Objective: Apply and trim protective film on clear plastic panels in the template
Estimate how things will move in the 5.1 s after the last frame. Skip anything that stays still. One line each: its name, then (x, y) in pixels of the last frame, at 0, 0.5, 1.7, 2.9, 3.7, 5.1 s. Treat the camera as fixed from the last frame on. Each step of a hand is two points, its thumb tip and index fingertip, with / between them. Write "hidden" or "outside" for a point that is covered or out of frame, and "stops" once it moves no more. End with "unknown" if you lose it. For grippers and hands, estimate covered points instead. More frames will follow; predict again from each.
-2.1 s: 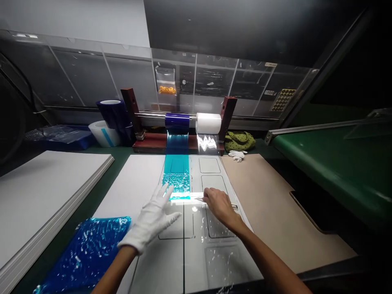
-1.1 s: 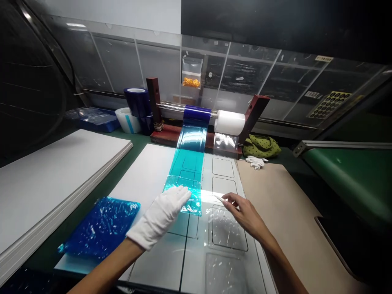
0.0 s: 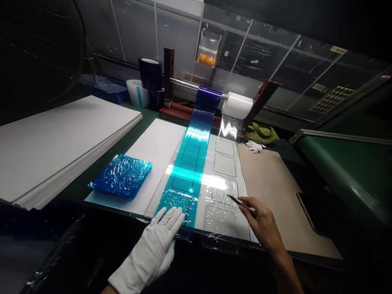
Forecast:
slim metal craft knife: (241, 204) (229, 204) (277, 222) (243, 202) (190, 190) (228, 205)
blue protective film strip: (188, 173) (190, 170) (190, 169) (190, 162) (188, 150) (188, 150)
clear plastic panel: (221, 229) (221, 229) (223, 228) (178, 210) (171, 211) (151, 198)
left hand: (168, 239)/(187, 215) (197, 217)/(208, 203) (205, 232)/(208, 224) (187, 156)/(184, 163) (161, 201)/(166, 190) (114, 198)/(118, 199)
right hand: (241, 205)/(236, 202) (224, 202)/(222, 206) (266, 216)/(264, 219) (241, 205)/(239, 203) (185, 187)/(182, 192) (227, 207)/(226, 207)

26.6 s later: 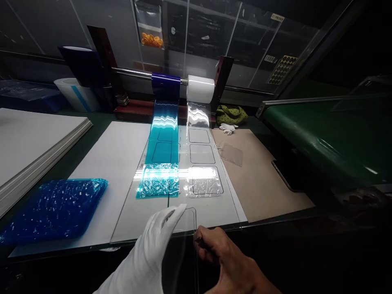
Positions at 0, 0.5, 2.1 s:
clear molded plastic panel: (183, 249) (192, 243) (207, 208)
left hand: (173, 235)/(182, 205) (194, 261)/(195, 201) (191, 207)/(208, 203)

